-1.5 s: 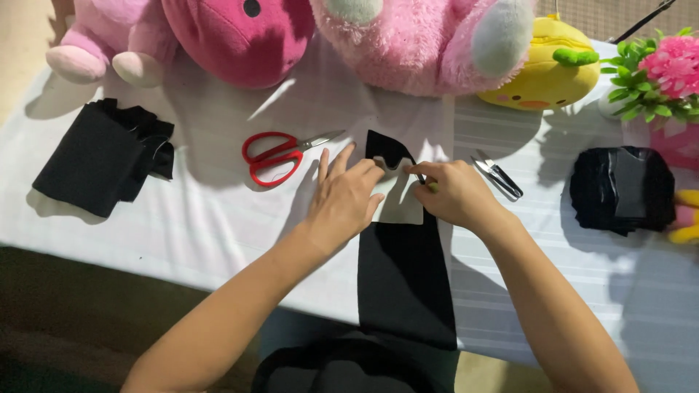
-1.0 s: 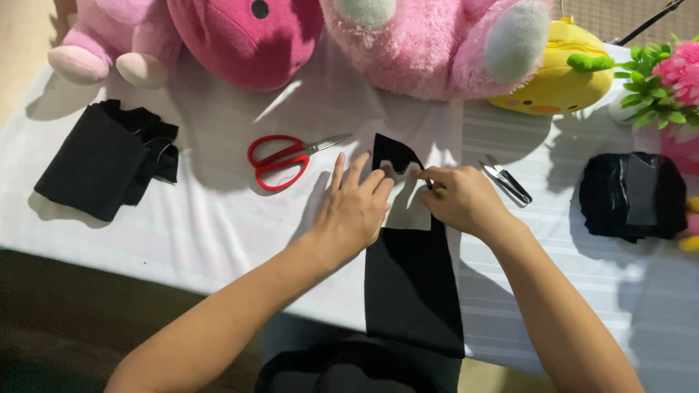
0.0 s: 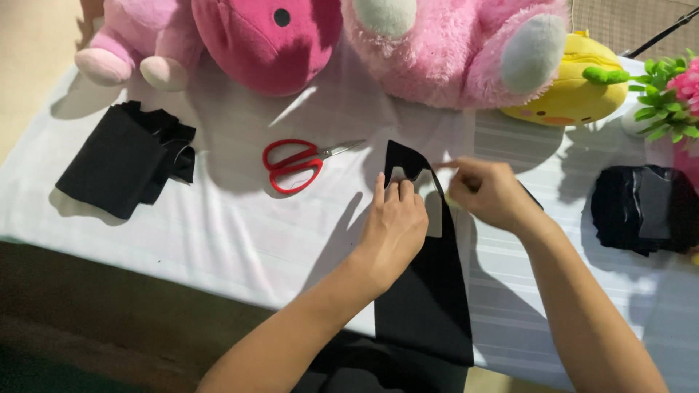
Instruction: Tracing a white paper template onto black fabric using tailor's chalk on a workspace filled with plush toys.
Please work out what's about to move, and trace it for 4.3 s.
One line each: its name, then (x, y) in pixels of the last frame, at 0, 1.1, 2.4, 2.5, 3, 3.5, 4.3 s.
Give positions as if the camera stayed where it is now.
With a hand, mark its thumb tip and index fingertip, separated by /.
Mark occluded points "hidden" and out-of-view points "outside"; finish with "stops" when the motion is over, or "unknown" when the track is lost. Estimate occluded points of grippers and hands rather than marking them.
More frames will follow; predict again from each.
round yellow tailor's chalk: hidden (391, 160) (389, 170) (389, 172) (389, 172) (382, 185) (388, 172)
left hand: (410, 208)/(407, 204) (411, 207)/(412, 189) (423, 222)/(410, 196) stops
right hand: (455, 191)/(442, 171) (397, 159)/(393, 155) (397, 160)/(401, 171) (397, 163)/(402, 173) (398, 166)/(393, 172) (393, 176)/(389, 183) (396, 164)/(394, 172)

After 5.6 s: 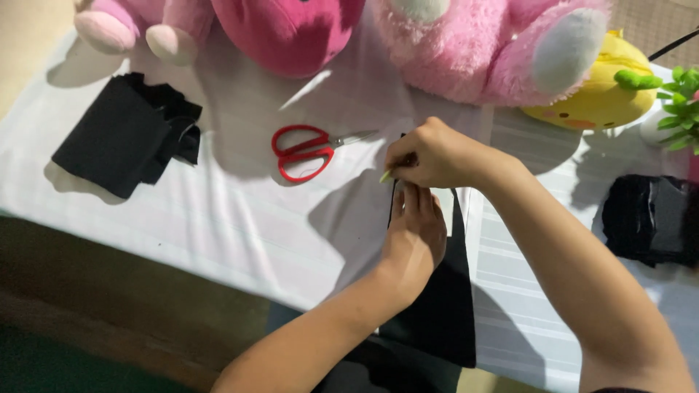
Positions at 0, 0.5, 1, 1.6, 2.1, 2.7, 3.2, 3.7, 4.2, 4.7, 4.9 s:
white paper template: (441, 203) (437, 201) (402, 207) (407, 233) (396, 244) (398, 244) (410, 241) (434, 213) (422, 212) (423, 204) (420, 202)
round yellow tailor's chalk: (386, 176) (492, 173) (511, 201) (493, 207) (489, 205) (491, 204) (491, 204) (491, 199) (445, 212) (448, 202) (445, 205)
left hand: (437, 221)/(425, 195) (422, 214)/(419, 189) (395, 225)/(390, 192) (398, 250)/(409, 223) (383, 280)/(398, 225) (377, 276)/(394, 220) (392, 231)/(416, 213) (428, 199)/(436, 181) (392, 161)/(403, 159) stops
right hand: (391, 172)/(382, 170) (500, 174)/(502, 173) (518, 205)/(516, 194) (496, 210)/(495, 190) (480, 213)/(480, 207) (486, 211)/(485, 207) (485, 210)/(486, 205) (472, 221)/(484, 200) (436, 240)/(439, 214) (439, 236)/(441, 199) (439, 232)/(439, 205)

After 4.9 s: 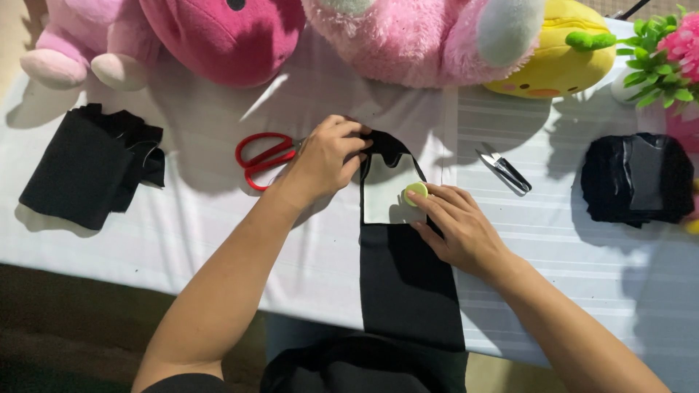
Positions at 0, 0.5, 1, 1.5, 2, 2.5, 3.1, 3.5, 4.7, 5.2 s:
white paper template: (391, 193) (390, 193) (390, 193) (390, 192) (390, 192) (390, 192) (399, 195) (407, 193) stops
round yellow tailor's chalk: (416, 193) (413, 195) (413, 194) (413, 194) (413, 193) (413, 193) (414, 193) (458, 178) (455, 181) (443, 184)
left hand: (363, 157)/(366, 150) (363, 157)/(366, 151) (371, 159)/(369, 150) (370, 156)/(368, 148) (371, 156)/(368, 143) (372, 157)/(374, 140) (401, 191)/(404, 182) (408, 202)/(407, 182) stops
right hand: (414, 221)/(409, 194) (413, 222)/(404, 194) (413, 222)/(404, 193) (413, 220)/(404, 193) (415, 219)/(405, 193) (415, 221)/(405, 195) (416, 218)/(407, 193) (461, 181)/(455, 175) (456, 186)/(449, 179) (436, 208)/(436, 182)

